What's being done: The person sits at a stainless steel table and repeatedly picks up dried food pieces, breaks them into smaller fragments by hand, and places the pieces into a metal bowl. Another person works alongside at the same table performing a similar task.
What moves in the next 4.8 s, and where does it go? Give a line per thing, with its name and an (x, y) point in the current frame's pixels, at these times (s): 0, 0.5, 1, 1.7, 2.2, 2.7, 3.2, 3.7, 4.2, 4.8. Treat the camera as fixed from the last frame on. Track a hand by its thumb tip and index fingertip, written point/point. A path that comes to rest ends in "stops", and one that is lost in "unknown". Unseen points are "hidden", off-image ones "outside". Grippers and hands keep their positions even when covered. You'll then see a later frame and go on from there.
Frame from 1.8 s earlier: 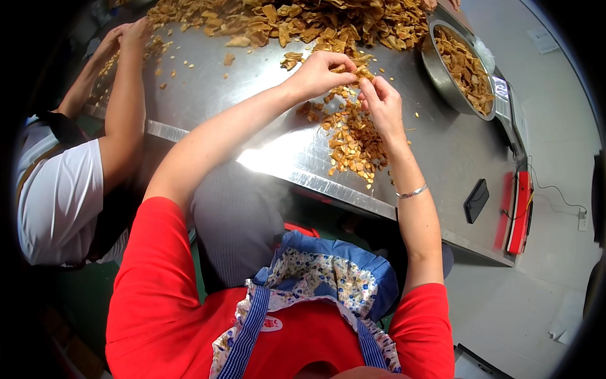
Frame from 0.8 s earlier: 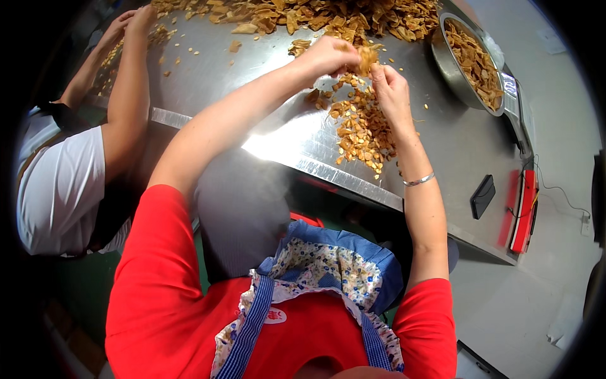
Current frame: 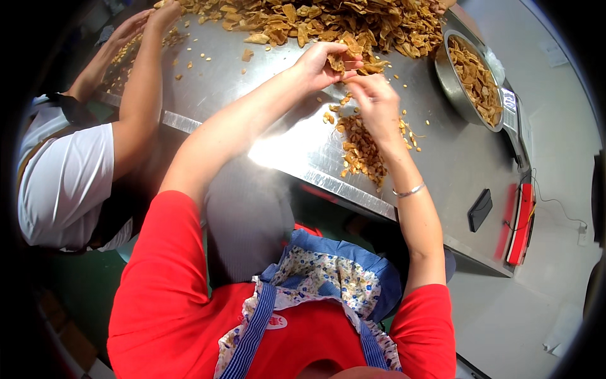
handful of dried brown food slices: (339, 62) (346, 76) (352, 69) (360, 73) (355, 73) (353, 72) (358, 77) (359, 78) (357, 76) (344, 85)
golden dried food slice: hidden hidden (370, 71) (377, 80) (376, 72) (375, 80) (373, 80) (379, 86) (379, 78) (369, 92)
left hand: (343, 46)/(349, 51) (358, 62)/(358, 65) (363, 77)/(360, 80) (374, 80)/(371, 83) (372, 76)/(371, 78) (369, 76)/(368, 80) (367, 82)/(369, 77) (375, 84)/(377, 85) (371, 83)/(370, 85) (363, 87)/(367, 91)
right hand: (351, 87)/(350, 81) (363, 83)/(367, 79) (370, 77)/(376, 74) (383, 72)/(379, 81) (366, 83)/(382, 90) (380, 82)/(379, 96) (382, 76)/(381, 81) (394, 76)/(382, 83) (375, 79)/(385, 92) (382, 93)/(382, 104)

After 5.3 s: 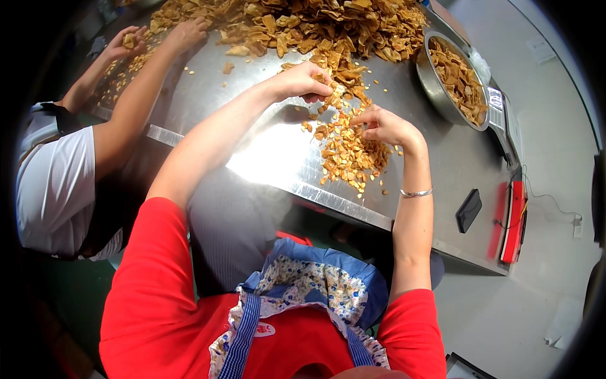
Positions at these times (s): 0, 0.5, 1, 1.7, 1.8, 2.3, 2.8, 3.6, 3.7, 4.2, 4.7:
handful of dried brown food slices: (320, 83) (333, 98) (321, 78) (325, 94) (324, 96) (321, 98) (329, 86) (331, 95) stops
golden dried food slice: (335, 94) (340, 99) (328, 71) hidden hidden hidden hidden hidden hidden hidden hidden
narrow dried food slice: hidden hidden hidden hidden hidden (361, 79) (351, 91) stops
left hand: (334, 95)/(330, 97) (336, 105)/(335, 100) (326, 71)/(330, 65) (343, 80)/(342, 83) (342, 79)/(342, 83) (343, 85)/(337, 88) (345, 94)/(344, 88) (350, 89)/(351, 96) (349, 86)/(350, 92) (348, 95)/(345, 94) (350, 87)/(344, 95)
right hand: (363, 132)/(355, 119) (343, 98)/(347, 107) (359, 115)/(370, 123) (366, 83)/(369, 78) (345, 91)/(347, 85) (365, 79)/(367, 71) (354, 95)/(352, 98) (361, 90)/(355, 96) (362, 87)/(356, 91) (354, 95)/(356, 86) (355, 92)/(349, 95)

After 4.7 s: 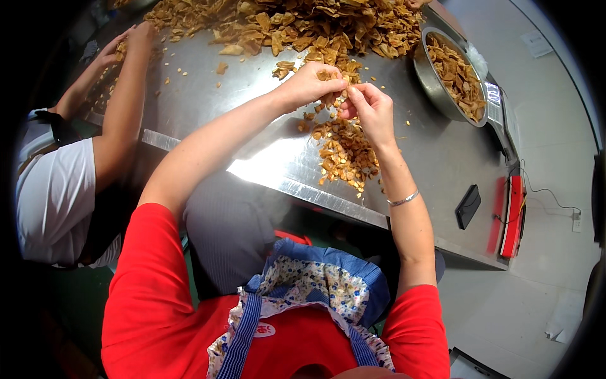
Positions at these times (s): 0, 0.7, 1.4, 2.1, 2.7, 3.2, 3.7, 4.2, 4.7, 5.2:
handful of dried brown food slices: (328, 90) (327, 90) (324, 95) (320, 88) (322, 87) (318, 79) (324, 80) (326, 95) stops
left hand: (347, 84)/(340, 92) (347, 84)/(339, 91) (341, 86)/(338, 93) (337, 79)/(333, 82) (340, 81)/(332, 86) (331, 65)/(328, 66) (341, 86)/(340, 80) (342, 76)/(342, 84) (332, 73)/(330, 80) (338, 78)/(338, 80)
right hand: (352, 89)/(346, 93) (353, 86)/(344, 97) (337, 97)/(341, 105) (353, 112)/(348, 109) (340, 93)/(346, 101) (367, 91)/(366, 78) (356, 81)/(353, 78) (358, 84)/(355, 81) (346, 90)/(343, 82) (370, 65)/(371, 61)

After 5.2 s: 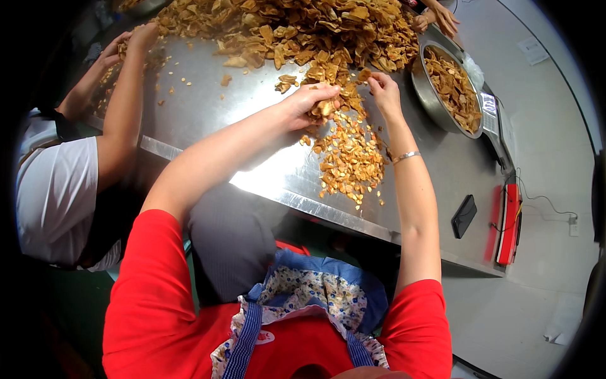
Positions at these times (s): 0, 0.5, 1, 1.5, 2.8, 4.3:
handful of dried brown food slices: (324, 106) (323, 107) (323, 111) (320, 110) (325, 92) (461, 103)
small dried food slice: (365, 76) (340, 106) (345, 109) (341, 109) hidden hidden
left hand: (338, 93)/(337, 95) (338, 104)/(336, 104) (340, 112)/(340, 110) (334, 113)/(335, 109) (326, 64)/(345, 74) (293, 81)/(287, 79)
right hand: (368, 79)/(369, 75) (348, 103)/(351, 107) (352, 102)/(346, 112) (348, 114)/(343, 113) (320, 99)/(331, 79) (463, 108)/(462, 98)

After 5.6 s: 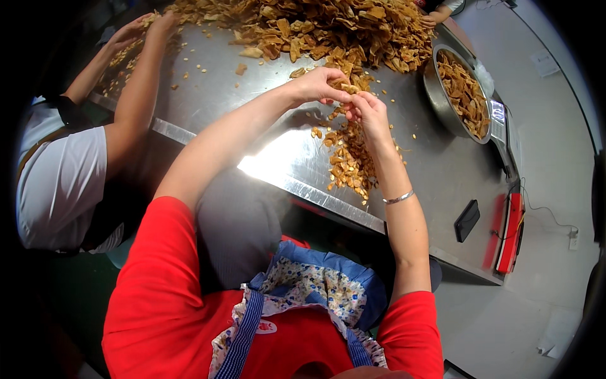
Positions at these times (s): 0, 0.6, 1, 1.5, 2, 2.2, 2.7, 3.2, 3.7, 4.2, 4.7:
flat brown dried food slice: (348, 89) (336, 96) (323, 78) (334, 81) hidden hidden hidden hidden hidden hidden hidden
large yellow dried food slice: hidden hidden hidden (365, 92) (351, 91) (350, 95) (348, 93) (350, 96) (352, 104) (348, 98) (354, 94)
left hand: (351, 96)/(349, 89) (349, 82)/(346, 93) (337, 62)/(334, 65) (343, 72)/(338, 84) (348, 89)/(346, 91) (345, 95)/(343, 96) (349, 94)/(349, 94) (353, 95)/(353, 97) (348, 93)/(355, 93) (345, 95)/(346, 94) (353, 90)/(361, 86)
right hand: (352, 96)/(349, 98) (333, 105)/(343, 109) (384, 89)/(385, 88) (366, 99)/(371, 95) (358, 98)/(358, 98) (350, 107)/(358, 101) (352, 103)/(356, 98) (355, 103)/(353, 108) (367, 103)/(351, 104) (358, 105)/(365, 109) (368, 103)/(368, 104)

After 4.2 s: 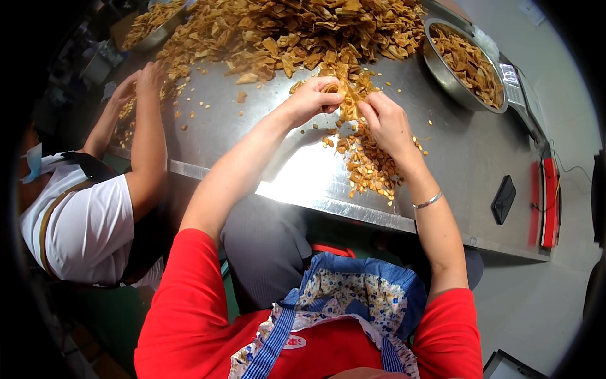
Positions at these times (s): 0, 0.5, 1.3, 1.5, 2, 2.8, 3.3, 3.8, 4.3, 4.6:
large yellow dried food slice: (349, 100) (353, 96) (353, 98) (349, 89) (354, 99) (351, 90) (346, 87) (314, 67) (315, 86) (324, 102)
left hand: (345, 99)/(346, 97) (347, 92)/(358, 86) (349, 95)/(356, 90) (343, 85)/(351, 80) (352, 105)/(356, 100) (351, 95)/(356, 89) (345, 84)/(354, 78) (304, 65)/(308, 63) (315, 70)/(320, 73) (336, 90)/(333, 91)
right hand: (360, 105)/(369, 108) (371, 101)/(371, 102) (369, 96)/(367, 111) (391, 89)/(397, 106) (348, 116)/(369, 117) (357, 99)/(364, 114) (361, 98)/(360, 111) (365, 157)/(361, 152) (381, 104)/(386, 99) (379, 104)/(386, 100)

